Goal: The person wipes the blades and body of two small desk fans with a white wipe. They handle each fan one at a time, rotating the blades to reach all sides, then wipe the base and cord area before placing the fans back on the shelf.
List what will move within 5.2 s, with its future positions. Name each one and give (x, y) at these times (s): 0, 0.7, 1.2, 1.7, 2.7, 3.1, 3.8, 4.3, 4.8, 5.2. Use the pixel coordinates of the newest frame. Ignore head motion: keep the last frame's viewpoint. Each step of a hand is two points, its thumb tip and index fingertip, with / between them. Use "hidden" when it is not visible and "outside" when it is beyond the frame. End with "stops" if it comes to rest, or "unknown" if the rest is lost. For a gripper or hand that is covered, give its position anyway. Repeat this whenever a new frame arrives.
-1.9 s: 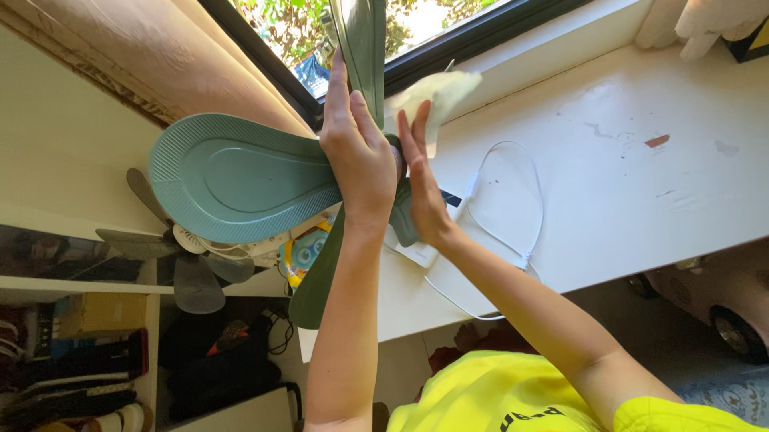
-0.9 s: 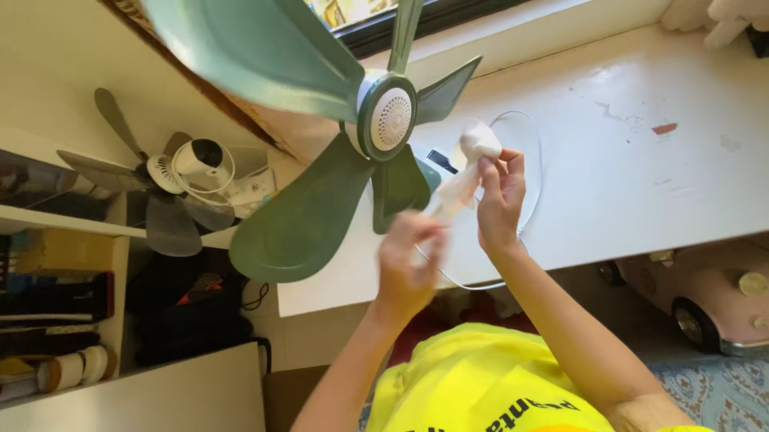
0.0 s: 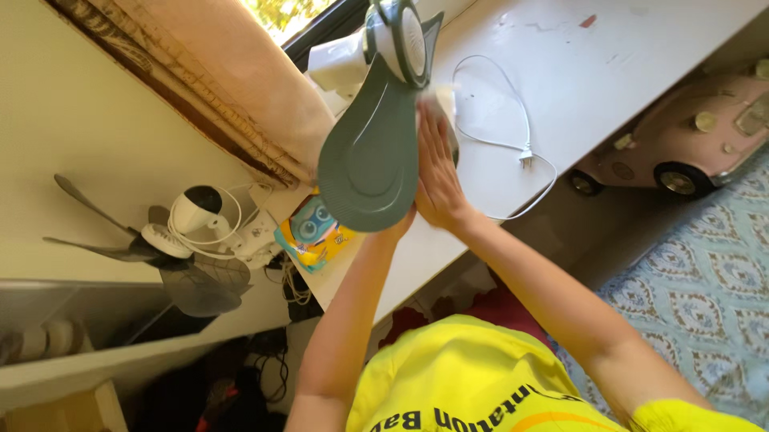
green five-blade desk fan: (390, 72) (391, 79) (393, 75) (388, 74) (375, 72) (374, 67) (377, 68) (371, 71) (362, 71) (373, 67)
white wipe: (440, 102) (435, 186) (440, 145) (435, 121) (404, 154) (381, 248) (399, 192) (389, 59) (349, 15) (360, 33)
left hand: (406, 157)/(405, 138) (409, 161)/(408, 139) (407, 158)/(405, 137) (412, 158)/(414, 139) (412, 159)/(409, 139) (423, 204)/(426, 185) (413, 166)/(410, 150) (410, 170)/(407, 161) (413, 170)/(414, 169) (428, 152)/(428, 151)
right hand: (410, 180)/(418, 128) (406, 242)/(419, 193) (421, 192)/(436, 144) (400, 185)/(406, 125) (414, 164)/(399, 146) (410, 240)/(393, 229) (416, 205)/(403, 194) (400, 108)/(393, 79) (379, 42)/(350, 5) (390, 66)/(364, 24)

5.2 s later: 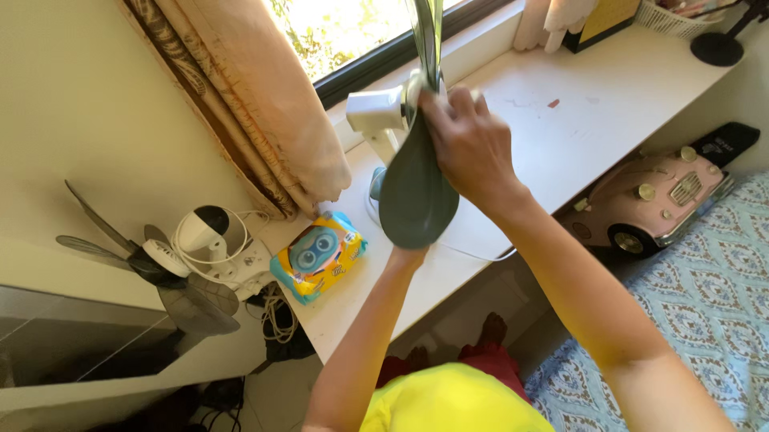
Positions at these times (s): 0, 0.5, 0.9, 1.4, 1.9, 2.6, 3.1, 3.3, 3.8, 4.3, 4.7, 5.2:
green five-blade desk fan: (415, 118) (414, 106) (426, 95) (450, 82) (440, 78) (436, 93) (439, 82) (434, 90) (430, 99) (418, 108) (428, 103) (437, 93)
white wipe: (415, 90) (432, 103) (434, 67) (458, 62) (425, 48) (445, 89) (452, 78) (453, 101) (464, 95) (438, 123) (452, 168) (443, 137)
left hand: (442, 195)/(442, 193) (432, 200)/(430, 199) (546, 165)/(542, 162) (452, 91)/(432, 74) (461, 90)/(437, 106) (462, 106)/(438, 108) (459, 111)/(436, 106) (454, 110)/(435, 108) (451, 115)/(429, 119) (436, 134)/(420, 132) (447, 119)/(424, 125) (456, 114)/(431, 114)
right hand: (435, 117)/(420, 83) (449, 133)/(435, 105) (462, 69)/(444, 58) (466, 65)/(457, 56) (449, 74)/(430, 54) (446, 66)/(434, 66) (463, 86)/(447, 48) (446, 74)/(432, 59) (470, 89)/(449, 76) (444, 104)/(424, 113) (455, 158)/(437, 140) (446, 141)/(429, 141)

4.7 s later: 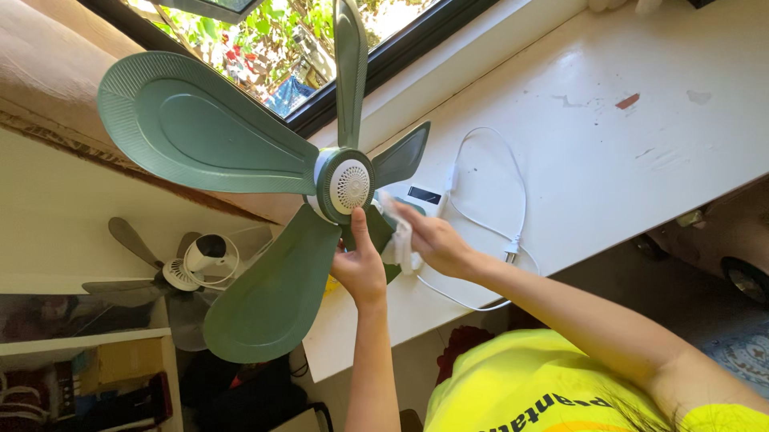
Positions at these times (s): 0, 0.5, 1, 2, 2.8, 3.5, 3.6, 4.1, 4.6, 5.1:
green five-blade desk fan: (342, 186) (350, 178) (362, 173) (534, 114) (553, 129) (538, 137) (539, 137) (542, 143) stops
white wipe: (400, 234) (393, 198) (457, 221) (682, 175) (517, 185) (483, 230) (509, 189) (536, 196) (514, 183) (534, 180)
left hand: (357, 213)/(339, 209) (367, 209)/(343, 203) (315, 246)/(310, 225) (495, 141)/(484, 112) (526, 150)/(520, 114) (529, 148)/(513, 124) (529, 149)/(514, 124) (513, 158)/(517, 124) (510, 154)/(514, 126) (511, 153)/(511, 127)
right hand: (404, 224)/(393, 195) (392, 207)/(379, 199) (455, 214)/(444, 208) (693, 161)/(694, 154) (524, 192)/(514, 177) (501, 250)/(489, 214) (514, 223)/(508, 190) (543, 231)/(530, 196) (522, 205)/(511, 187) (540, 193)/(542, 174)

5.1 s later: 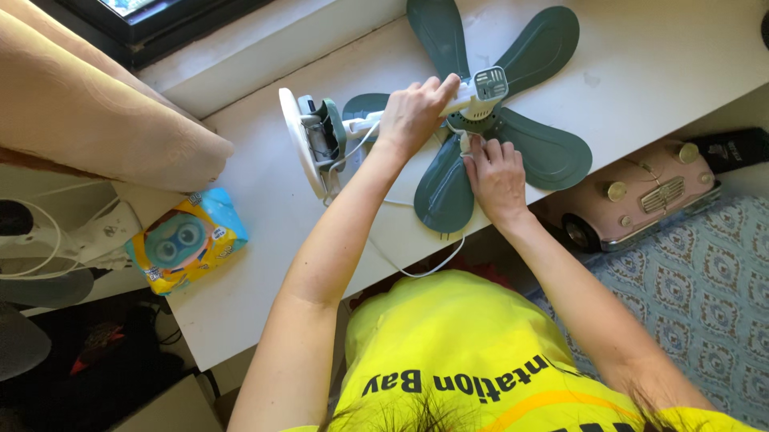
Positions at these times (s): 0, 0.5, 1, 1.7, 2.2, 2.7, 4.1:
green five-blade desk fan: (475, 104) (478, 102) (475, 105) (487, 90) (488, 83) (488, 84) (499, 88)
white wipe: (465, 144) (451, 144) (433, 216) hidden hidden hidden (420, 154)
left hand: (445, 110)/(450, 80) (445, 111)/(453, 81) (442, 111)/(451, 79) (442, 109)/(421, 90) (437, 108)/(419, 87) (442, 106)/(421, 85) (444, 113)/(432, 80)
right hand: (470, 158)/(474, 138) (458, 155)/(454, 140) (454, 232)/(432, 217) (401, 138)/(397, 124) (414, 130)/(427, 95) (385, 138)/(386, 116) (435, 172)/(412, 164)

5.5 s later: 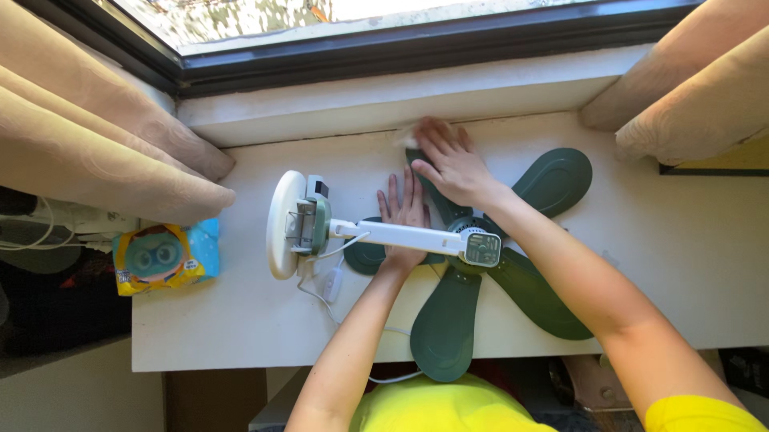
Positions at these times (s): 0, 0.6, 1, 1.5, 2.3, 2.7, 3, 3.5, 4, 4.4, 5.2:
green five-blade desk fan: (471, 246) (469, 243) (465, 249) (463, 245) (456, 234) (456, 237) (453, 237) (456, 230) stops
white wipe: (415, 134) (460, 198) (441, 211) (464, 193) (507, 203) (557, 183) (521, 229) (566, 150) (505, 232) (549, 289) (545, 295)
left hand: (423, 209)/(414, 172) (421, 208)/(416, 168) (424, 211)/(412, 168) (416, 209)/(411, 170) (446, 199)/(458, 180) (444, 200)/(458, 181) (442, 200)/(457, 182) (440, 199)/(453, 180) (447, 245)/(464, 208) (455, 255)/(465, 214) (454, 253)/(463, 210)
right hand: (420, 167)/(423, 131) (462, 218)/(464, 213) (448, 220)/(449, 212) (463, 200)/(465, 192) (490, 228)/(482, 206) (508, 203)/(539, 184) (480, 246)/(488, 237) (513, 180)/(532, 162) (482, 268)/(504, 242) (489, 274)/(531, 256) (486, 320)/(500, 287)

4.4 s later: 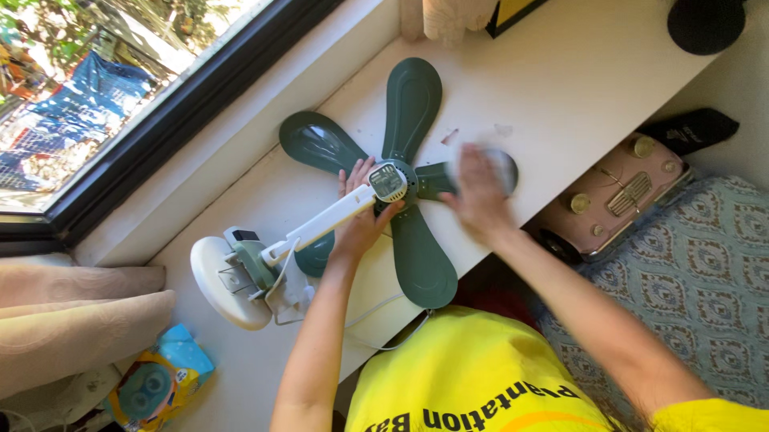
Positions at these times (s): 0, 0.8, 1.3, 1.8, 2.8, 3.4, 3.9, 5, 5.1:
green five-blade desk fan: (389, 184) (388, 183) (387, 186) (367, 205) (373, 207) (274, 198) (225, 224) (223, 207) (223, 203)
white wipe: (493, 166) (490, 172) (504, 160) (318, 220) (437, 216) (438, 235) (314, 254) (303, 298) (294, 289)
left hand: (402, 204)/(380, 168) (400, 203)/(376, 166) (402, 207)/(368, 169) (240, 318)/(214, 308) (346, 242)/(324, 217) (252, 254)/(240, 251) (205, 262)/(203, 260) (208, 246)/(208, 244) (209, 248)/(210, 246)
right hand: (443, 195)/(458, 153) (468, 230)/(455, 197) (504, 186)/(489, 164) (298, 280)/(278, 253) (474, 228)/(456, 221) (468, 243)/(464, 226) (309, 245)/(302, 238) (314, 322)/(285, 301) (313, 328)/(285, 302)

